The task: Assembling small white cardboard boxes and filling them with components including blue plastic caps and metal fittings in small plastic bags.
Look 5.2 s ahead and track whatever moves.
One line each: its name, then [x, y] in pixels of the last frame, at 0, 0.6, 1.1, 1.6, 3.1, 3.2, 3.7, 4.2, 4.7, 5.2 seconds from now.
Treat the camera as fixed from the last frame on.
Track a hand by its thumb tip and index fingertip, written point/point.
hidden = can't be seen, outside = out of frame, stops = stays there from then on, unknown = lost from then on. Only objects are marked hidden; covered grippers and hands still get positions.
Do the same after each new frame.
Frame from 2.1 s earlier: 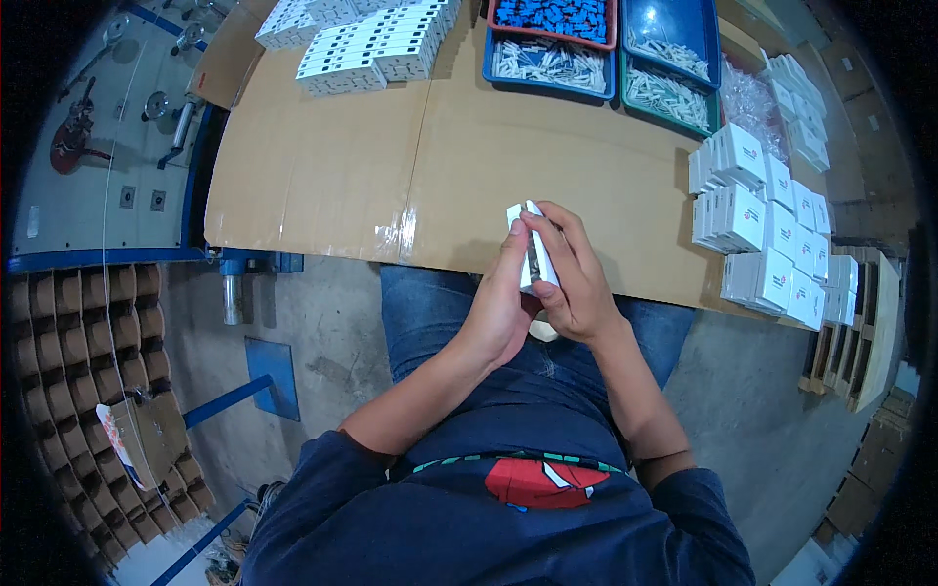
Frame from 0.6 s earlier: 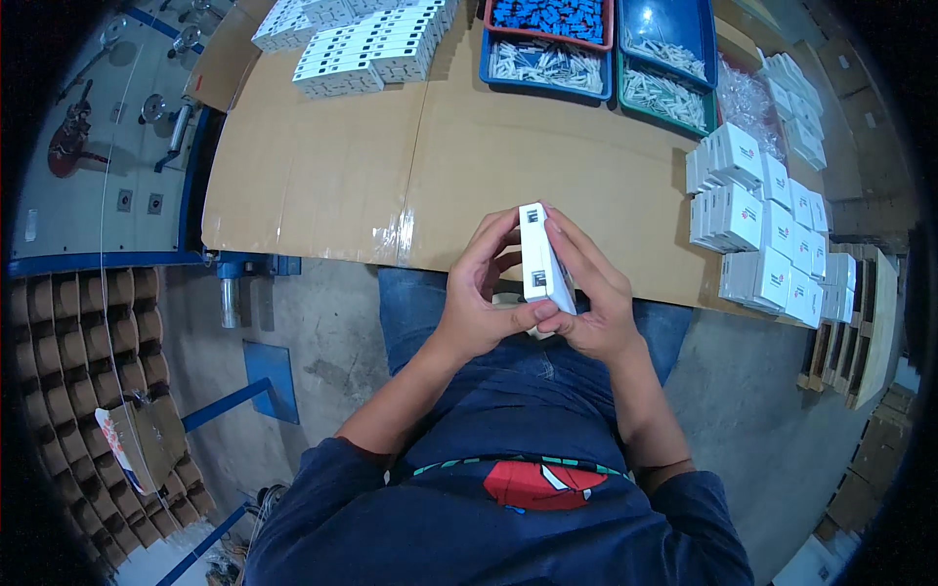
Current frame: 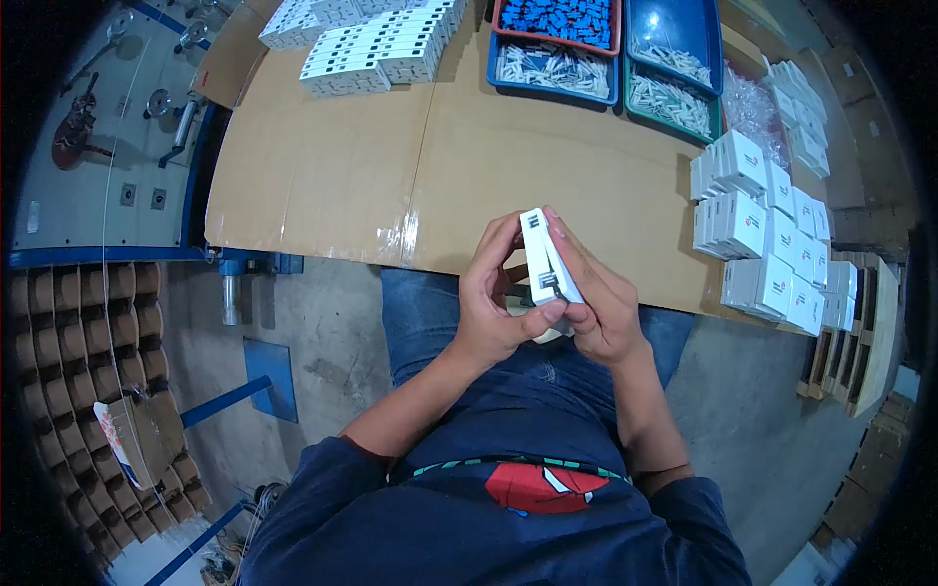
white plastic box base: [539, 259] [501, 255] [529, 264] [533, 249] [536, 261] [533, 263] [533, 259] [524, 238] [512, 211] [514, 204]
white square box lid: [563, 264] [531, 247] [558, 249] [552, 239] [555, 256] [559, 255] [581, 240] [597, 244] [599, 210] [599, 217]
left hand: [568, 308]/[531, 209] [486, 208]/[529, 200] [512, 215]/[563, 226] [519, 224]/[549, 225] [563, 314]/[520, 205] [560, 313]/[519, 209] [563, 310]/[517, 208] [536, 264]/[497, 197] [518, 244]/[476, 179] [516, 237]/[487, 175]
right hand: [560, 313]/[555, 227] [546, 311]/[565, 209] [542, 295]/[550, 225] [541, 294]/[557, 215] [545, 318]/[548, 206] [550, 312]/[547, 208] [597, 250]/[567, 208] [625, 214]/[614, 216] [613, 234]/[625, 220] [600, 247]/[604, 217]

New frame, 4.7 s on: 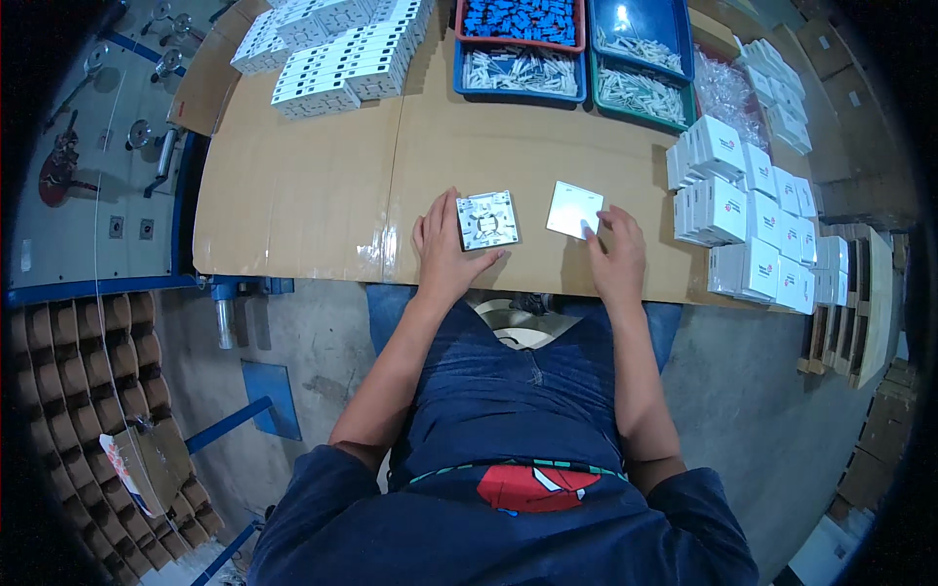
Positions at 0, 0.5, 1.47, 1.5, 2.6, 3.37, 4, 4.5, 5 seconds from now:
small clear plastic bag: hidden hidden hidden hidden hidden hidden [732, 109] [757, 102] [604, 172]
left hand: [497, 251]/[450, 190] [495, 243]/[461, 185] [504, 244]/[459, 185] [504, 244]/[460, 186] [488, 251]/[444, 196] [490, 257]/[447, 195] [491, 256]/[447, 194] [472, 225]/[454, 195] [595, 163]/[595, 168]
right hand: [591, 233]/[603, 217] [580, 246]/[583, 216] [581, 246]/[590, 215] [582, 246]/[592, 215] [723, 133]/[715, 132] [724, 153]/[723, 135] [734, 102]/[729, 97] [762, 92]/[753, 89] [634, 182]/[628, 169]

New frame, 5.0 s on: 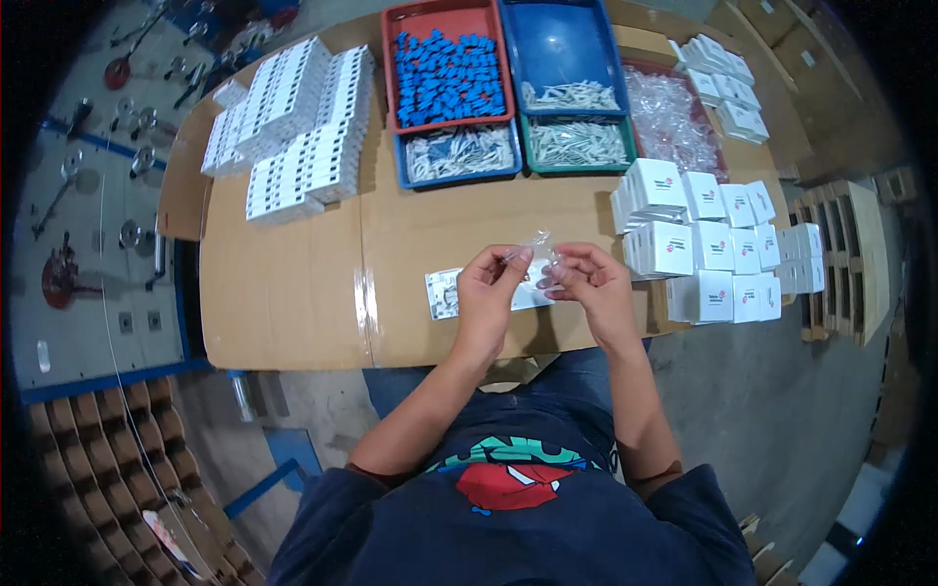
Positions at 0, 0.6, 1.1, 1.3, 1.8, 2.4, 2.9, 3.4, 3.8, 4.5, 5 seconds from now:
small clear plastic bag: [535, 256] [498, 266] [501, 269] [503, 278] [500, 271] [502, 275] [497, 273] [501, 263] [488, 285] [473, 290] [465, 285]
left hand: [524, 252]/[526, 254] [472, 260]/[479, 264] [469, 259]/[474, 253] [491, 272]/[493, 262] [494, 276]/[498, 278] [495, 288]/[489, 288] [502, 292]/[493, 292] [517, 296]/[509, 288] [455, 259]/[481, 251] [442, 263]/[458, 256] [446, 265]/[449, 264]
right hand: [563, 260]/[558, 246] [522, 283]/[524, 275] [539, 269]/[539, 261] [526, 270]/[522, 246] [513, 285]/[510, 275] [515, 278]/[523, 263] [526, 281]/[512, 273] [519, 271]/[511, 254] [505, 300]/[496, 275] [492, 307]/[485, 288] [484, 304]/[478, 290]

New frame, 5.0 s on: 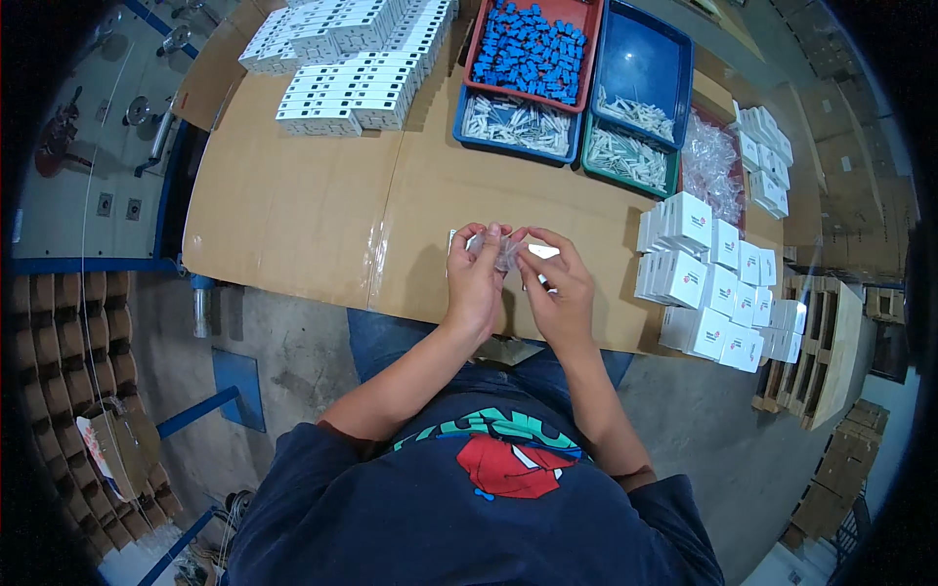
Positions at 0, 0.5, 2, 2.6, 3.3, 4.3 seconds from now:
small clear plastic bag: [501, 251] [504, 258] [501, 255] [495, 293] [495, 284] [518, 239]
white wall plug with screw: hidden hidden hidden hidden [653, 113] [542, 235]
left hand: [490, 225]/[489, 225] [495, 233]/[486, 231] [514, 270]/[514, 233] [508, 312]/[510, 279] [508, 301]/[509, 263] [535, 258]/[532, 217]
right hand: [516, 274]/[515, 259] [527, 267]/[523, 251] [584, 233]/[580, 225] [637, 140]/[634, 134] [652, 116]/[654, 111] [561, 240]/[560, 234]

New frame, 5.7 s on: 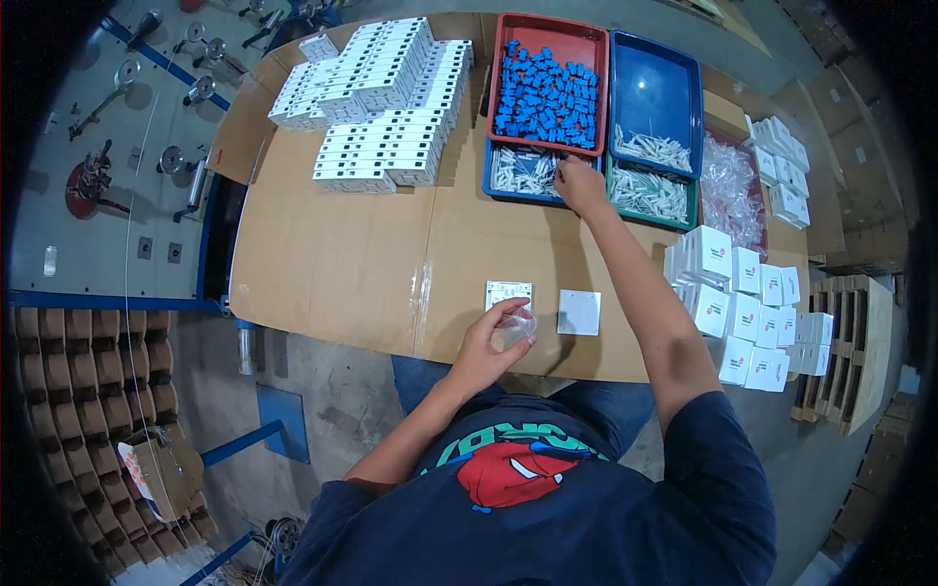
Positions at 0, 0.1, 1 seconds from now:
small clear plastic bag: [517, 322] [520, 321] [535, 300]
white wall plug with screw: hidden [562, 175] [541, 292]
left hand: [531, 340]/[526, 303] [533, 337]/[528, 298] [548, 312]/[541, 272]
right hand: [558, 177]/[561, 174] [563, 171]/[565, 167] [555, 287]/[557, 282]

